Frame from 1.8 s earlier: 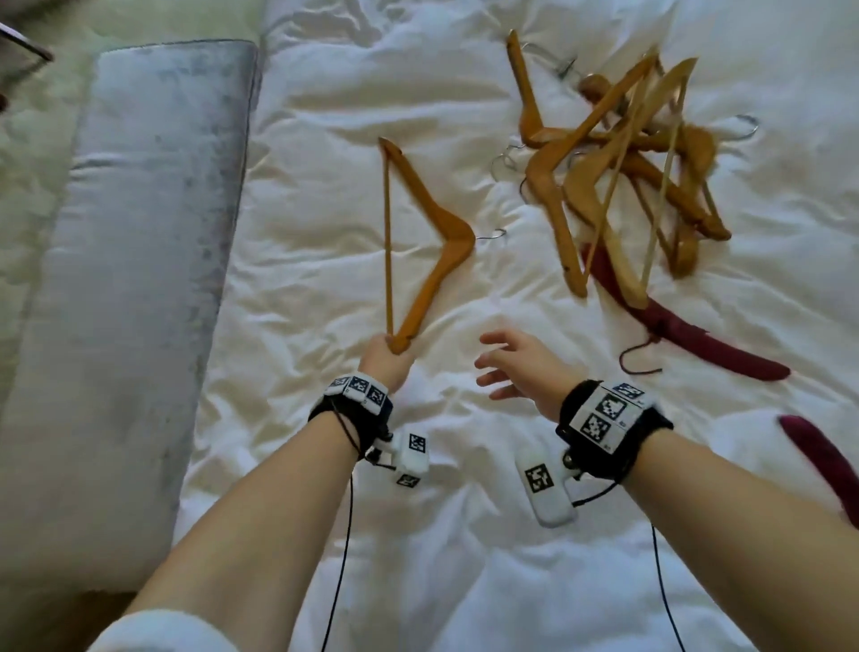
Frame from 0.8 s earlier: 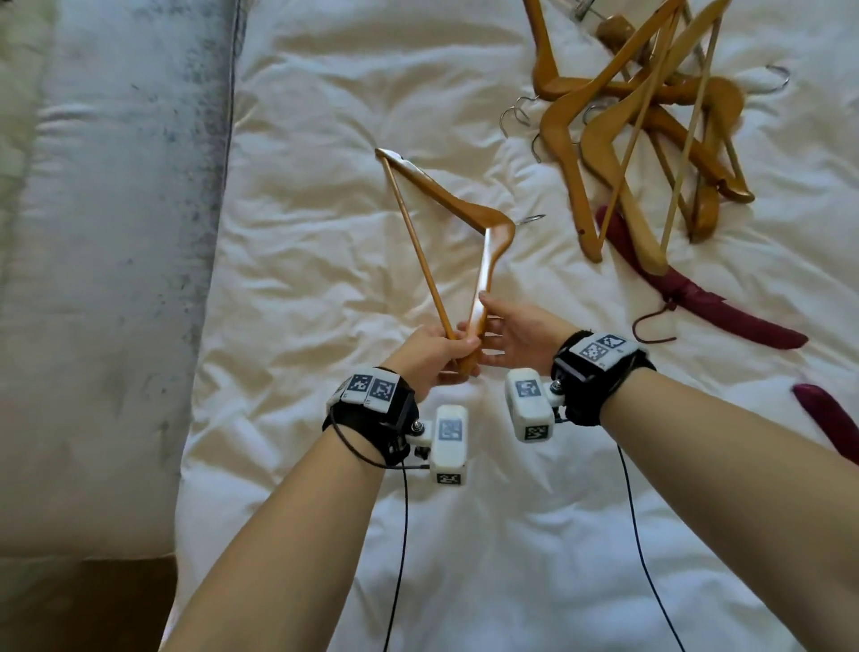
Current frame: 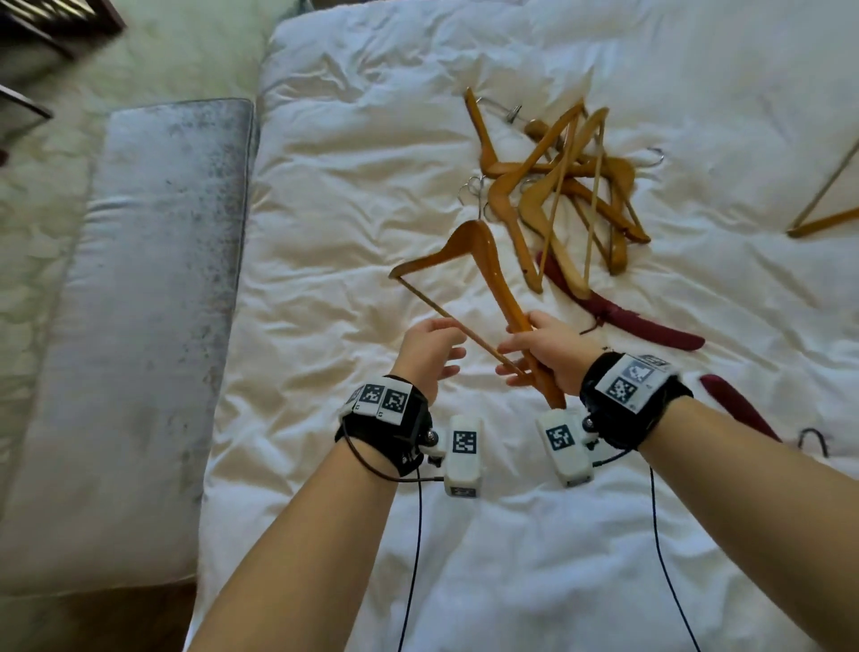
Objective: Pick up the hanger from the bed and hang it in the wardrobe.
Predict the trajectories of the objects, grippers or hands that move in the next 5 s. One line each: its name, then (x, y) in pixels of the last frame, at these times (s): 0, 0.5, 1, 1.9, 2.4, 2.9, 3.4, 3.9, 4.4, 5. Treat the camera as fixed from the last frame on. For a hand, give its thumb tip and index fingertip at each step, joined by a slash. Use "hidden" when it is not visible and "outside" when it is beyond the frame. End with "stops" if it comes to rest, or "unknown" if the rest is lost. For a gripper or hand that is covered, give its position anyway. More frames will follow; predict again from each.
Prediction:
orange-brown wooden hanger: (472, 239) (517, 265) (711, 494) hidden hidden hidden hidden hidden hidden hidden
left hand: (460, 335)/(461, 325) (558, 323)/(548, 310) (681, 427)/(637, 399) unknown
right hand: (503, 346)/(504, 332) (591, 389)/(585, 365) (765, 538)/(733, 491) unknown

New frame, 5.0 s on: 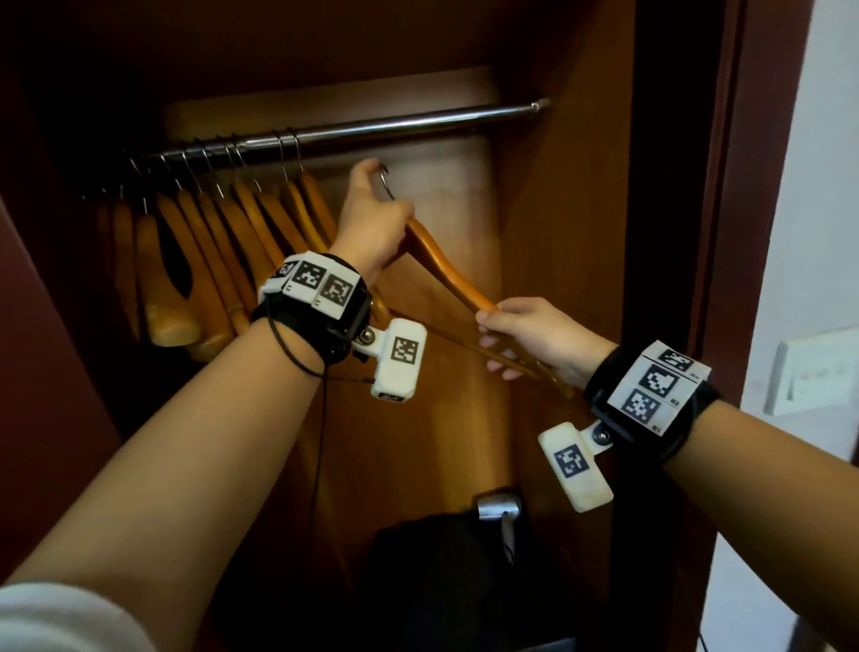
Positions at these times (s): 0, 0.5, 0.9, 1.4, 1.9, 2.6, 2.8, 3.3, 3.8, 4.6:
orange-brown wooden hanger: (411, 233) (396, 230) (386, 223) (353, 182) (321, 159) (312, 186) (310, 185) (286, 193) (295, 207) hidden
left hand: (404, 204)/(376, 158) (376, 175)/(381, 163) (368, 165)/(362, 160) (376, 192)/(358, 151) (377, 221)/(372, 189) (367, 236)/(369, 222) (370, 241)/(378, 230) (386, 260)/(398, 251) (465, 354)/(482, 350) unknown
right hand: (477, 311)/(477, 327) (466, 302)/(467, 317) (448, 292)/(451, 306) (410, 256)/(410, 270) (375, 230)/(378, 242) (356, 251)/(351, 263) (359, 253)/(357, 265) (389, 274)/(384, 292) (493, 378)/(489, 380) unknown

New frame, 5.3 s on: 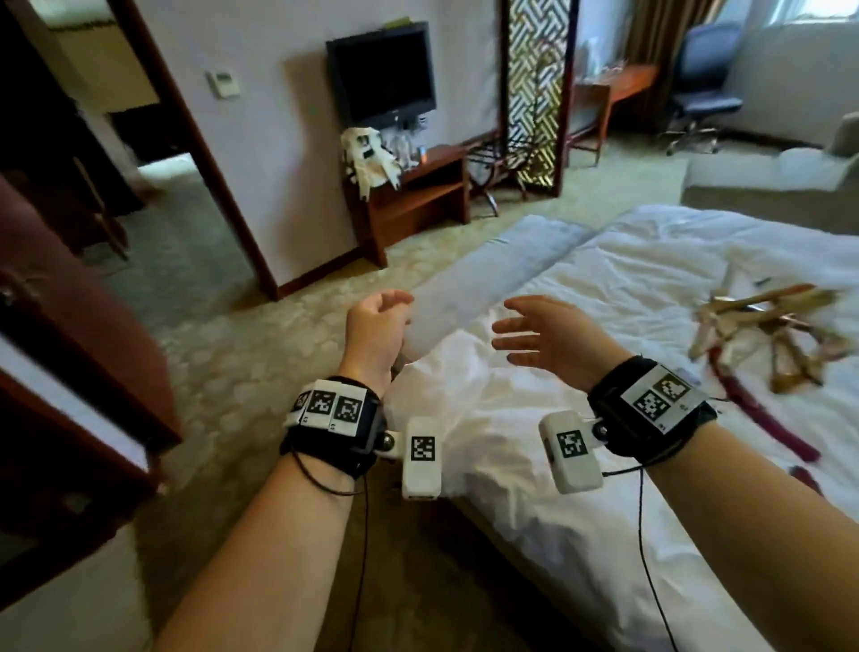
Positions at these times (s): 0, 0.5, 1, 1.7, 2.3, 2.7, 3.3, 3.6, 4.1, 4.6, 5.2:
left hand: (404, 308)/(415, 299) (704, 326)/(727, 318) outside outside outside outside outside outside outside outside outside
right hand: (513, 303)/(505, 302) outside/(854, 376) outside outside outside outside outside outside outside outside outside

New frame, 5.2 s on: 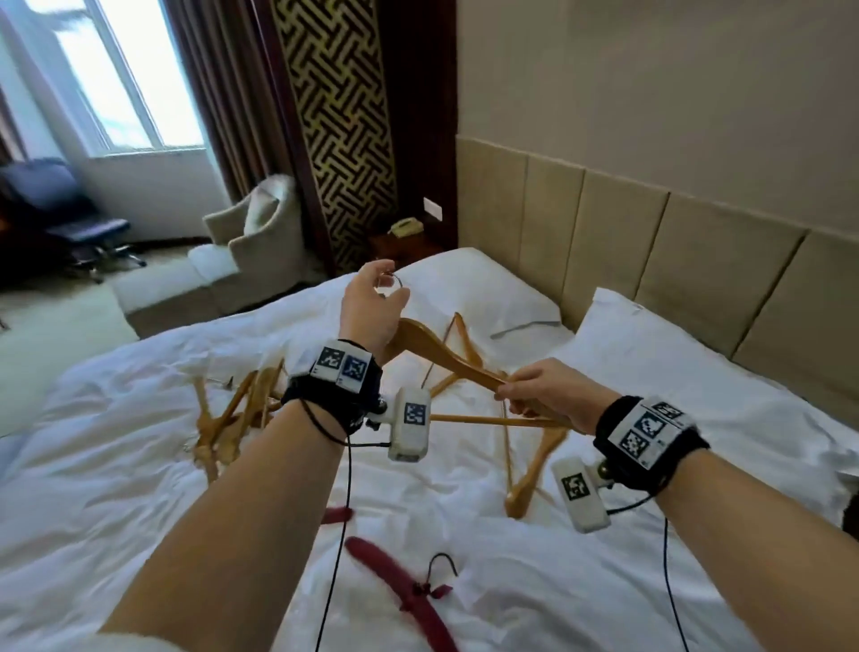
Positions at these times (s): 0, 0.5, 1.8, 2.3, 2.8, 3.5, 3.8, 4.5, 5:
light wooden hanger: (407, 335) (384, 379) hidden hidden hidden hidden hidden hidden hidden
left hand: (404, 285)/(396, 264) (372, 327)/(362, 313) unknown
right hand: (499, 389)/(498, 402) (494, 411)/(496, 423) unknown

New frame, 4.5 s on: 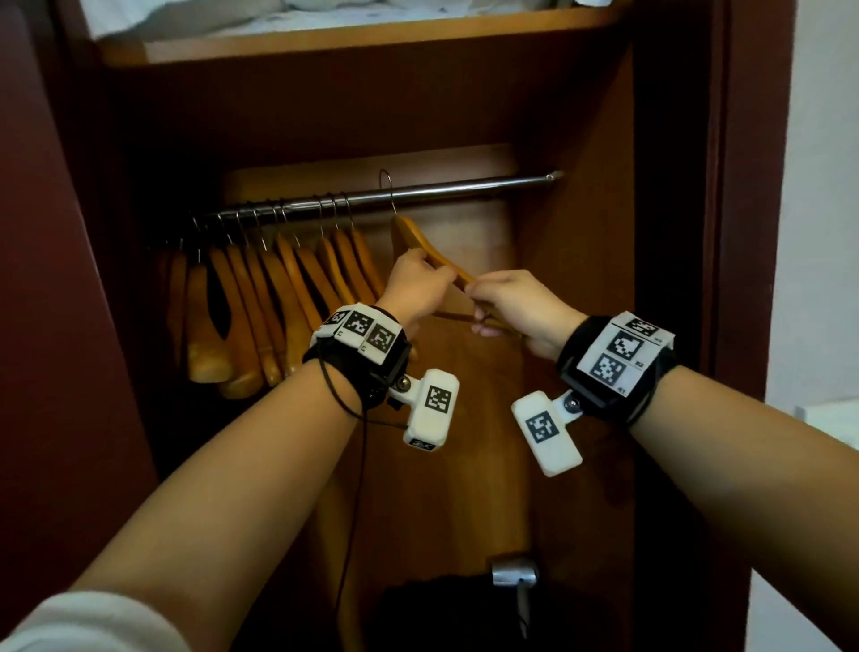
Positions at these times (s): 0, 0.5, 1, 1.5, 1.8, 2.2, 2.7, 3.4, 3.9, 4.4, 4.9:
light wooden hanger: (404, 230) (377, 232) (374, 242) (363, 245) (352, 247) (344, 257) (344, 257) hidden hidden hidden hidden
left hand: (454, 269)/(452, 270) (418, 270)/(422, 270) (403, 279)/(400, 261) (399, 294)/(407, 282) (400, 315)/(415, 306) (417, 356)/(428, 342) (535, 497)/(557, 482) unknown
right hand: (466, 287)/(461, 300) (424, 281)/(419, 289) (412, 286)/(408, 294) (404, 298)/(393, 304) (415, 326)/(404, 315) (429, 393)/(438, 364) (575, 539)/(580, 493) unknown

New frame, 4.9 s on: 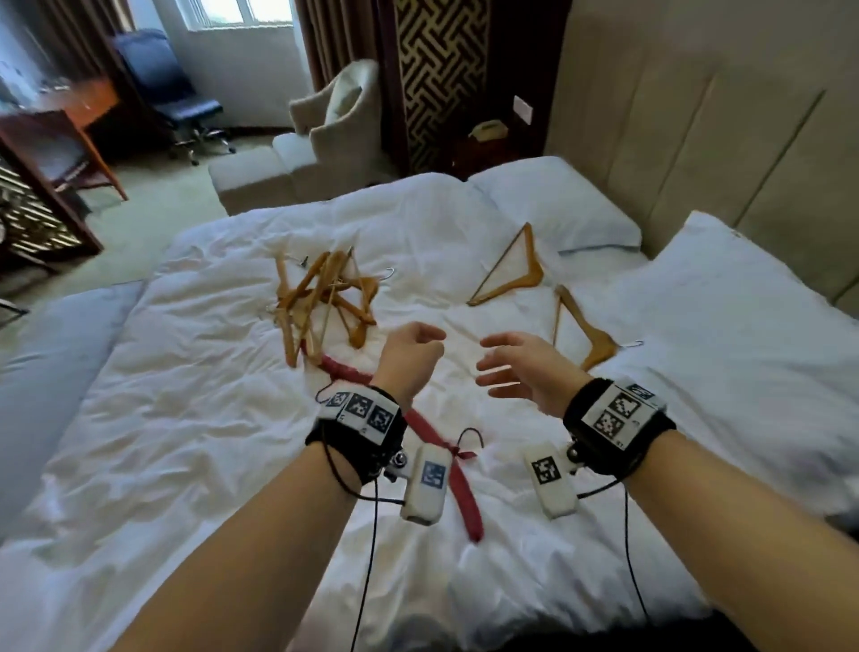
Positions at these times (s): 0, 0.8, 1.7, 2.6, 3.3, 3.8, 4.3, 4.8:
wide-shouldered wooden hanger: (601, 345) (601, 345) (605, 341) (612, 335) (630, 300) (572, 170) (437, 138) (324, 188)
left hand: (435, 348)/(447, 336) (579, 337)/(584, 335) (557, 381)/(556, 381) (563, 364)/(565, 365) (557, 303)/(560, 305) (509, 192)/(517, 195) (431, 105)/(401, 74) (294, 121)/(262, 82)
right hand: (485, 358)/(480, 346) (632, 345)/(627, 337) (570, 382)/(566, 378) (565, 368)/(563, 378) (585, 331)/(587, 335) (558, 269)/(565, 260) (501, 254)/(504, 237) (450, 277)/(443, 260)

